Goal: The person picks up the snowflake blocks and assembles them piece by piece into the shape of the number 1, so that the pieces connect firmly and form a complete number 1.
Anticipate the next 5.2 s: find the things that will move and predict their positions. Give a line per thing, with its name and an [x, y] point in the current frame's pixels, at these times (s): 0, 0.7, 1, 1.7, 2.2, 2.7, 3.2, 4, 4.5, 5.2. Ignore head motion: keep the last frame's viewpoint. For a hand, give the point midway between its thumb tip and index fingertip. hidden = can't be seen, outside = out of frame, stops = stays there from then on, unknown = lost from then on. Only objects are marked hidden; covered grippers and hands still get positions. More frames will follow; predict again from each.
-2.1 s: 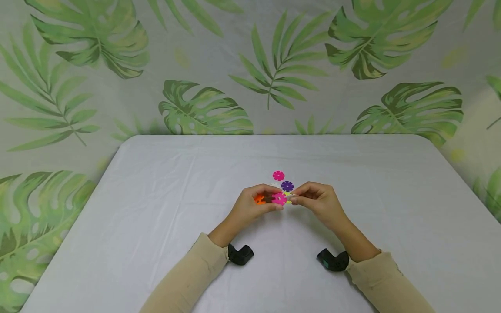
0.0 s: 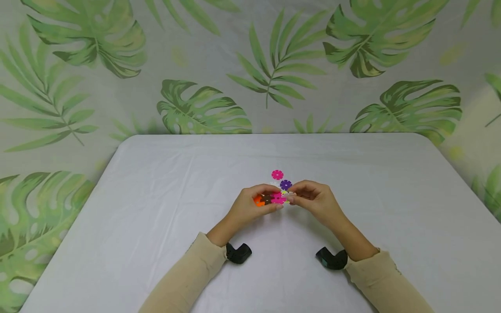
right hand: [292, 196] [293, 193] [291, 194] [289, 195] [289, 195] [293, 191] [301, 186] [302, 189] [301, 192] [301, 195]

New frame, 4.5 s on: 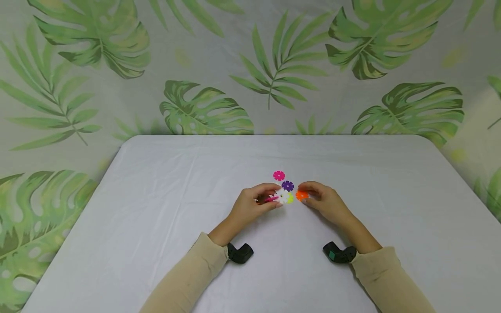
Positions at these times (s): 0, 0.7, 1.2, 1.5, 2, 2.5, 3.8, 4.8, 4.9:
orange snowflake block: [302, 196] [305, 198] [305, 194] [303, 191] [301, 188] [297, 189] [292, 195] stops

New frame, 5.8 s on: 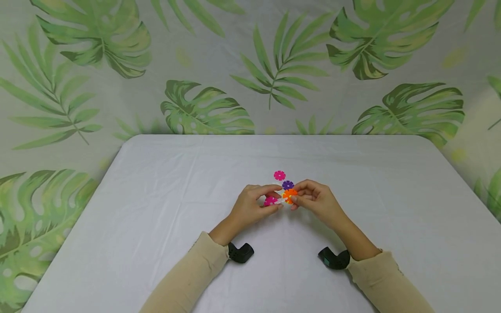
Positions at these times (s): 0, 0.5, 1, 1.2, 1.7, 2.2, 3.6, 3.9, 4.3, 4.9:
chain of joined snowflake blocks: [269, 202] [266, 202] [265, 202] [263, 200] [258, 196] [256, 195] [255, 193] [256, 194] [261, 198] [262, 200]
white snowflake block: [280, 200] [276, 201] [273, 203] [272, 200] [266, 192] [265, 191] [262, 189] [263, 190] [270, 196] [271, 197]
orange snowflake block: [290, 197] [287, 198] [284, 199] [282, 197] [275, 188] [274, 187] [271, 184] [273, 187] [280, 194] [280, 196]
yellow snowflake block: [289, 198] [289, 198] [289, 198] [289, 198] [289, 198] [289, 198] [295, 193] [296, 188] [295, 187] [292, 190]
left hand: [285, 197] [285, 197] [286, 199] [284, 196] [279, 188] [277, 187] [274, 184] [277, 187] [283, 194] [284, 197]
right hand: [295, 196] [292, 198] [290, 198] [293, 194] [294, 192] [291, 198] [297, 190] [299, 186] [299, 186] [297, 190]

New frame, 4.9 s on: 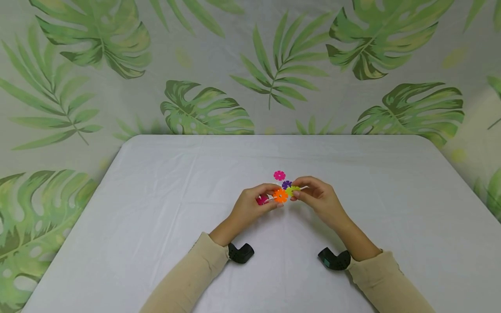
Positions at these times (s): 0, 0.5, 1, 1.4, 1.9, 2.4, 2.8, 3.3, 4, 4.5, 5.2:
chain of joined snowflake blocks: [262, 200] [262, 200] [261, 200] [262, 199] [261, 197] [253, 194] [244, 191] [241, 189] stops
white snowflake block: [271, 197] [271, 198] [271, 198] [270, 198] [269, 197] [261, 193] [252, 189] [248, 185] [244, 183] stops
orange snowflake block: [280, 197] [281, 197] [280, 198] [281, 198] [280, 197] [271, 191] [261, 187] [257, 183] [254, 181] stops
yellow snowflake block: [292, 190] [292, 192] [290, 194] [291, 194] [290, 193] [283, 188] [272, 182] [267, 178] [263, 175] stops
left hand: [284, 197] [284, 197] [283, 198] [284, 199] [283, 198] [275, 193] [266, 188] [262, 184] [258, 182] stops

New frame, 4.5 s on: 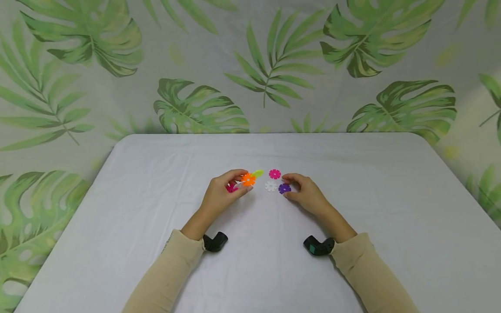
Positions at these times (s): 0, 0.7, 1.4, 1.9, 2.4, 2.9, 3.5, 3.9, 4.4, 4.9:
chain of joined snowflake blocks: [232, 187] [233, 189] [235, 190] [234, 190] [236, 190] [238, 192] [239, 195] stops
white snowflake block: [239, 183] [238, 186] [237, 187] [236, 189] [238, 189] [239, 192] [240, 194] stops
orange snowflake block: [248, 180] [247, 181] [246, 183] [241, 187] [244, 190] [246, 193] [247, 195] stops
yellow snowflake block: [258, 174] [256, 175] [253, 175] [249, 181] [253, 184] [256, 189] [258, 190] [258, 191] [259, 193] [259, 195]
purple snowflake block: [284, 189] [286, 188] [286, 188] [284, 185] [282, 181] [277, 182] [271, 187] [270, 187] [270, 189] [269, 192]
left hand: [253, 181] [253, 181] [253, 177] [255, 182] [257, 186] [261, 189] [262, 192] [262, 192] [264, 194] [264, 196]
right hand: [286, 186] [285, 188] [285, 187] [285, 185] [285, 180] [281, 182] [276, 187] [275, 188] [277, 191] [276, 194]

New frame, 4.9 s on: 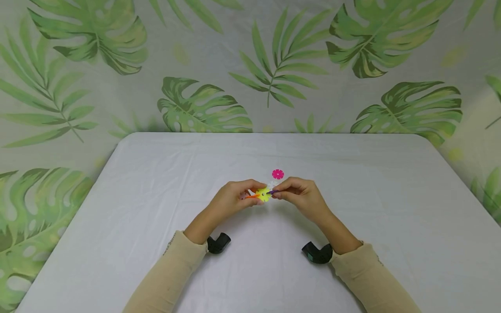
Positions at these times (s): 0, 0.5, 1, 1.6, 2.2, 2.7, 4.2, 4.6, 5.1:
chain of joined snowflake blocks: [243, 197] [245, 198] [245, 196] [245, 194] [245, 197] [244, 196] [235, 188] stops
orange snowflake block: [253, 197] [252, 197] [250, 195] [250, 193] [248, 196] [246, 195] [236, 188] stops
yellow snowflake block: [263, 195] [262, 195] [261, 194] [261, 193] [259, 195] [257, 195] [246, 187] stops
purple snowflake block: [273, 192] [272, 191] [271, 191] [272, 191] [268, 192] [267, 193] [256, 183] stops
left hand: [267, 196] [268, 196] [267, 195] [267, 192] [269, 193] [268, 193] [258, 184] stops
right hand: [280, 194] [279, 193] [277, 193] [277, 192] [274, 193] [275, 192] [284, 186] [280, 185] [277, 184]

